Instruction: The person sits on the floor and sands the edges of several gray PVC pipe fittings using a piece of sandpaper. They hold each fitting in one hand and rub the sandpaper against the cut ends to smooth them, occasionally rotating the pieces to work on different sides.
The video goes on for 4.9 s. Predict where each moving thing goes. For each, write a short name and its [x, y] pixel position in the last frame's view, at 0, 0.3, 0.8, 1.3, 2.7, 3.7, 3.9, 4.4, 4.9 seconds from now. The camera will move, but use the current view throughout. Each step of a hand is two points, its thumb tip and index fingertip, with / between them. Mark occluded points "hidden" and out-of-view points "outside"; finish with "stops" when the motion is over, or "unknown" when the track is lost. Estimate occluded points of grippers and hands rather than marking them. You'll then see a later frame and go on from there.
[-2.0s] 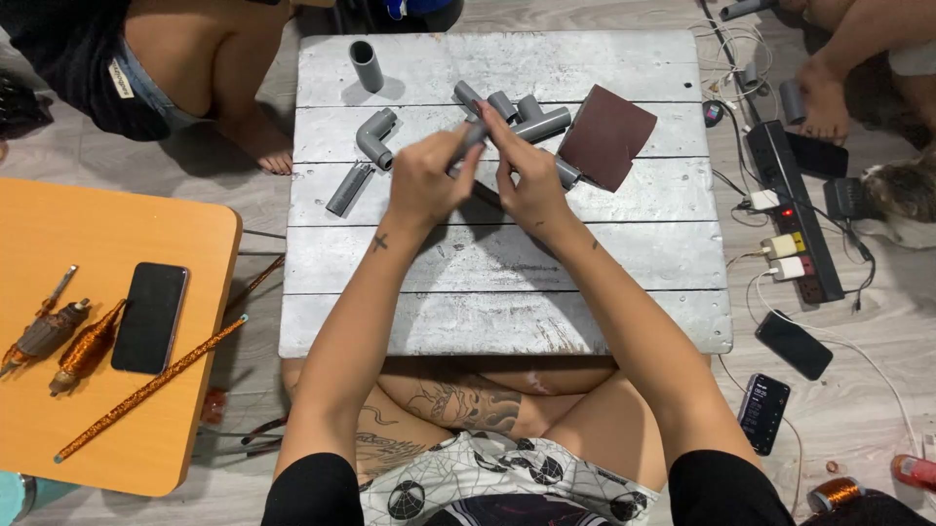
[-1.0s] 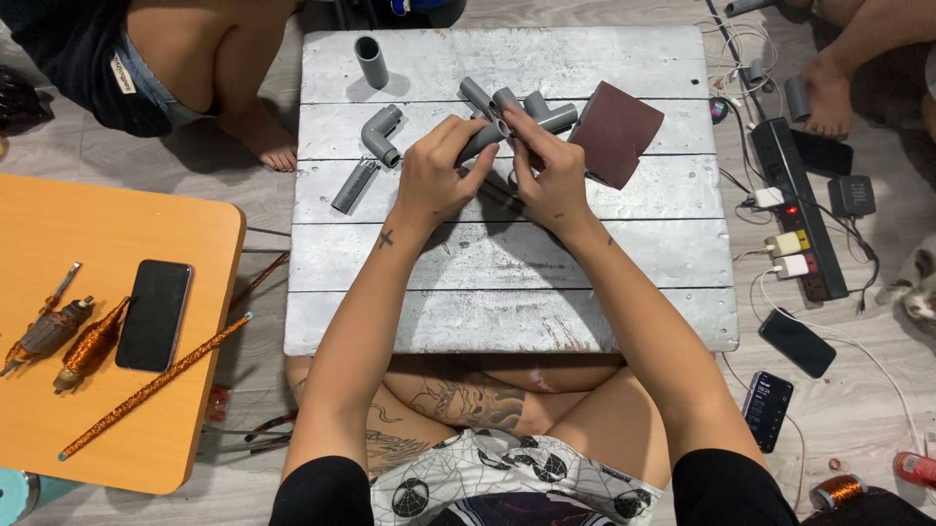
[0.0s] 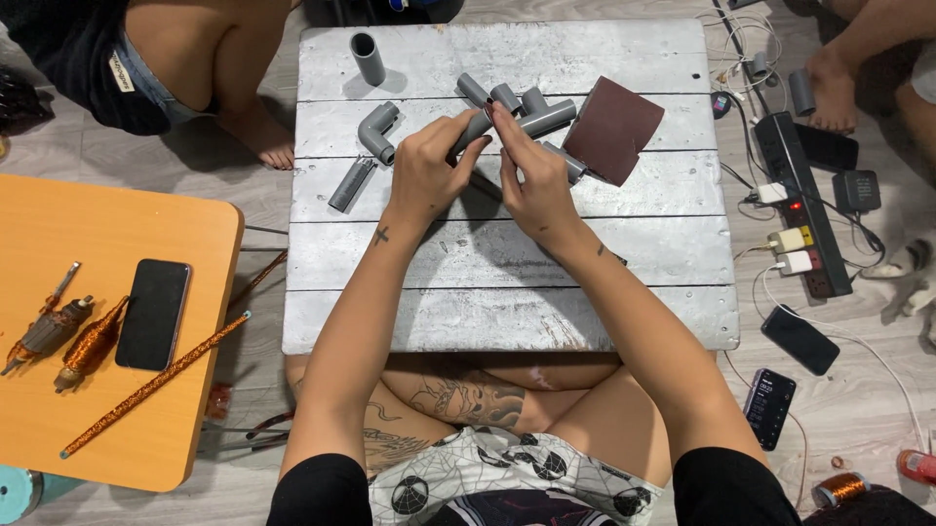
short gray PVC pipe: [468, 134] [466, 134] [477, 141] [482, 140] [496, 155] [470, 136] [492, 142] [481, 135] [484, 138]
small folded sandpaper piece: [494, 117] [501, 136] [500, 116] [502, 115] [510, 114] [496, 121] [502, 120] [518, 116] [507, 118]
left hand: [485, 134]/[478, 112] [482, 134]/[477, 112] [493, 143]/[487, 119] [491, 144]/[491, 122] [510, 160]/[508, 136] [486, 137]/[482, 115] [507, 144]/[505, 121] [491, 142]/[488, 120] [493, 147]/[494, 123]
right hand: [507, 145]/[492, 105] [501, 150]/[491, 110] [509, 144]/[497, 95] [514, 156]/[502, 98] [523, 151]/[508, 97] [509, 152]/[493, 102] [500, 160]/[480, 152] [527, 146]/[510, 104] [507, 148]/[504, 100]

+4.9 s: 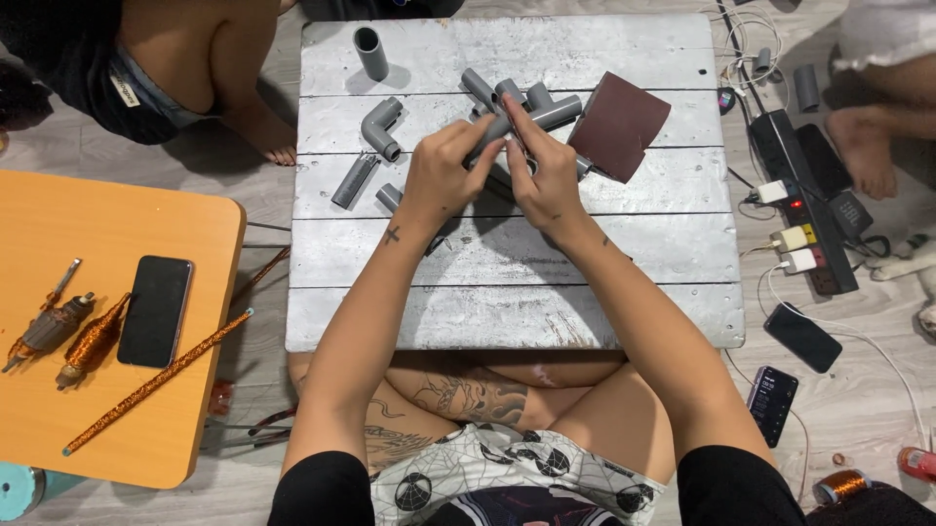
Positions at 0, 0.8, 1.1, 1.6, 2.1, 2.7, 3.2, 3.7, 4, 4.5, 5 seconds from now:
short gray PVC pipe: [487, 134] [483, 136] [483, 136] [478, 147] [477, 144] [478, 144] [474, 143] [478, 152] [479, 156] [488, 141] [475, 136]
small folded sandpaper piece: [510, 114] [500, 104] [496, 107] [490, 105] [493, 105] [499, 104] [539, 98] [530, 136] [527, 130] [523, 109] [497, 112]
left hand: [496, 144]/[496, 119] [489, 140]/[487, 117] [495, 141]/[496, 120] [490, 150]/[488, 133] [491, 148]/[489, 124] [500, 141]/[496, 126] [494, 138]/[494, 123] [488, 156]/[506, 130] [491, 165]/[502, 140] [485, 159]/[497, 128] [482, 143]/[483, 133]
right hand: [510, 145]/[508, 96] [513, 145]/[500, 96] [515, 156]/[498, 98] [508, 149]/[491, 96] [513, 150]/[495, 97] [522, 134]/[501, 92] [564, 98]/[546, 78] [549, 127]/[540, 102] [543, 121]/[540, 110] [543, 117]/[526, 89] [506, 132]/[500, 101]

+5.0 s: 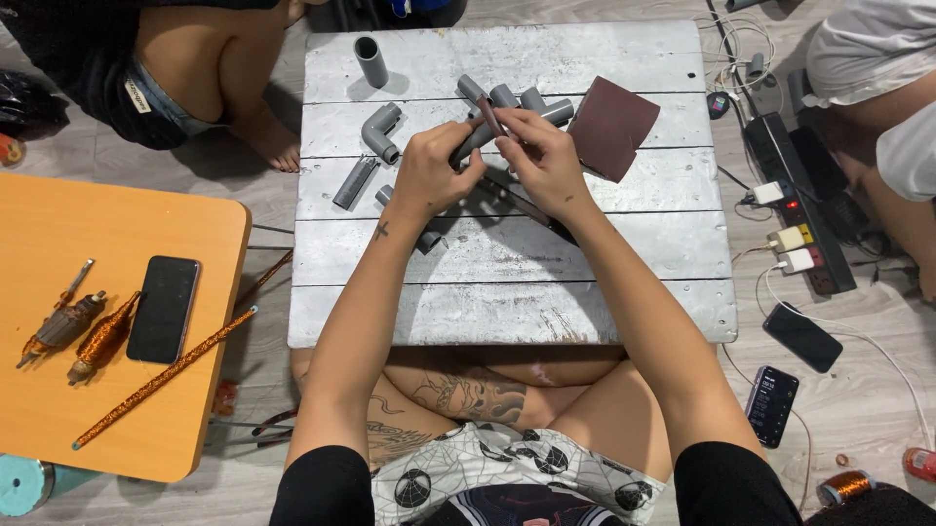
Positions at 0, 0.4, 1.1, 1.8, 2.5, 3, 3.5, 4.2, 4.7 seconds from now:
left hand: [477, 148]/[478, 138] [490, 146]/[483, 125] [490, 150]/[481, 132] [494, 155]/[487, 135] [491, 152]/[484, 133] [487, 146]/[479, 129] [494, 155]/[493, 132] [493, 151]/[486, 130] [492, 162]/[494, 140]
right hand: [500, 137]/[494, 108] [505, 139]/[491, 106] [509, 162]/[489, 109] [512, 159]/[490, 101] [510, 168]/[490, 102] [507, 169]/[484, 102] [520, 168]/[498, 99] [522, 163]/[491, 109] [521, 146]/[506, 97]

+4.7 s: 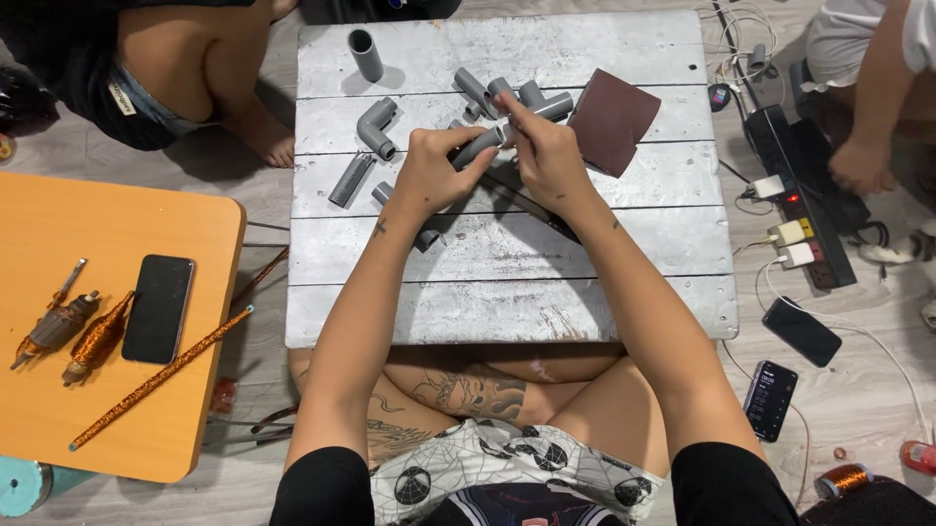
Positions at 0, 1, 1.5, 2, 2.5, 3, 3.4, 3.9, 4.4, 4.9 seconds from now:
short gray PVC pipe: [477, 146] [469, 131] [473, 138] [472, 138] [469, 143] [478, 152] [470, 149] [469, 151] [457, 139] [461, 137]
small folded sandpaper piece: [506, 108] [558, 133] [535, 124] [502, 116] [489, 108] [483, 115] [500, 119] [495, 136] [492, 119] [504, 108]
left hand: [488, 156]/[490, 133] [482, 147]/[486, 114] [487, 155]/[492, 125] [481, 146]/[481, 119] [487, 143]/[479, 130] [496, 157]/[490, 138] [485, 155]/[483, 138] [486, 152]/[485, 136] [481, 138]/[476, 120] [475, 145]/[476, 118]
right hand: [518, 138]/[502, 88] [568, 124]/[555, 99] [557, 116]/[537, 106] [506, 140]/[523, 133] [511, 152]/[489, 100] [515, 161]/[483, 109] [524, 135]/[490, 114] [519, 142]/[489, 133] [514, 137]/[485, 108] [524, 127]/[500, 105]

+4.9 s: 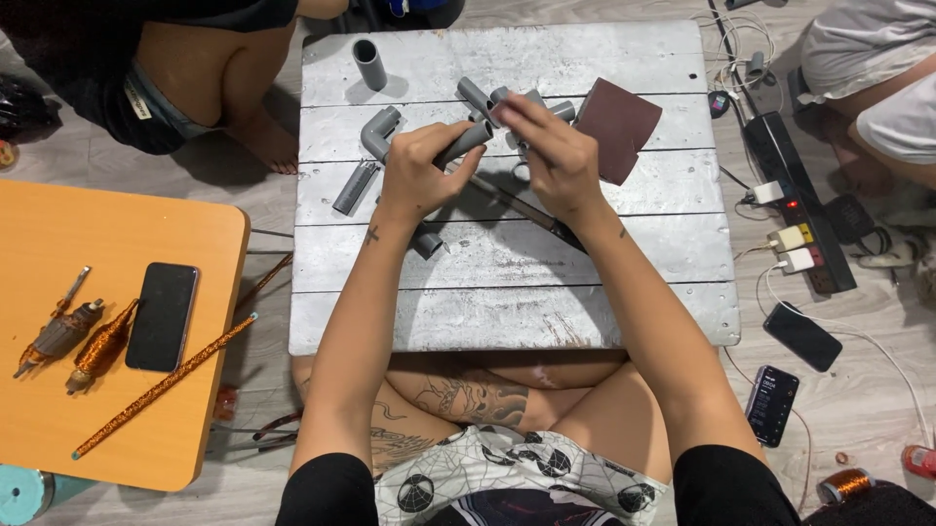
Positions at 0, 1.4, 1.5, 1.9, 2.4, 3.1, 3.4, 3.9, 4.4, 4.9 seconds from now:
small folded sandpaper piece: [505, 114] [494, 128] [494, 127] [509, 122] [493, 125] [492, 124] [488, 124] [519, 114] [506, 121] [495, 121]
left hand: [476, 150]/[477, 124] [478, 154]/[476, 130] [477, 153]/[476, 128] [490, 156]/[487, 137] [479, 148]/[479, 127] [489, 159]/[489, 139] [491, 157]/[492, 142] [481, 147]/[491, 144] [473, 133]/[478, 160] [478, 133]/[480, 155]
right hand: [524, 132]/[501, 111] [509, 158]/[490, 110] [507, 158]/[488, 108] [515, 141]/[504, 95] [502, 161]/[489, 110] [508, 161]/[486, 112] [508, 162]/[487, 112] [525, 143]/[518, 83] [515, 147]/[502, 96] [509, 156]/[491, 103]

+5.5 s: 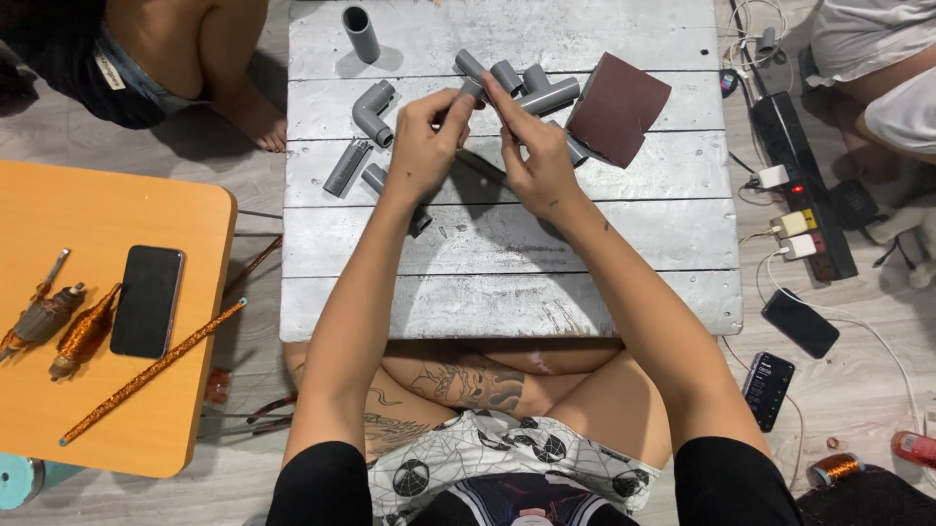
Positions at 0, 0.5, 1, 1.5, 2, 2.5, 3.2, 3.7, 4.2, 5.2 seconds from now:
short gray PVC pipe: [461, 110] [478, 125] [473, 130] [471, 135] [476, 134] [471, 121] [472, 134] [468, 141] [462, 152] [476, 153]
small folded sandpaper piece: [491, 95] [508, 95] [523, 107] [528, 93] [502, 96] [496, 97] [522, 121] [534, 163] [499, 136] [508, 145]
left hand: [470, 99]/[474, 127] [491, 118]/[491, 147] [477, 109]/[494, 113] [471, 106]/[500, 121] [481, 115]/[493, 137] [481, 116]/[484, 143] [466, 129]/[495, 120] [451, 100]/[493, 102] [454, 102]/[493, 109] [470, 134]/[495, 162]
right hand: [507, 136]/[488, 75] [520, 135]/[505, 66] [523, 122]/[503, 95] [537, 117]/[519, 70] [514, 139]/[499, 82] [510, 144]/[495, 81] [549, 120]/[528, 102] [552, 160]/[558, 135] [527, 144]/[552, 130] [508, 150]/[511, 137]

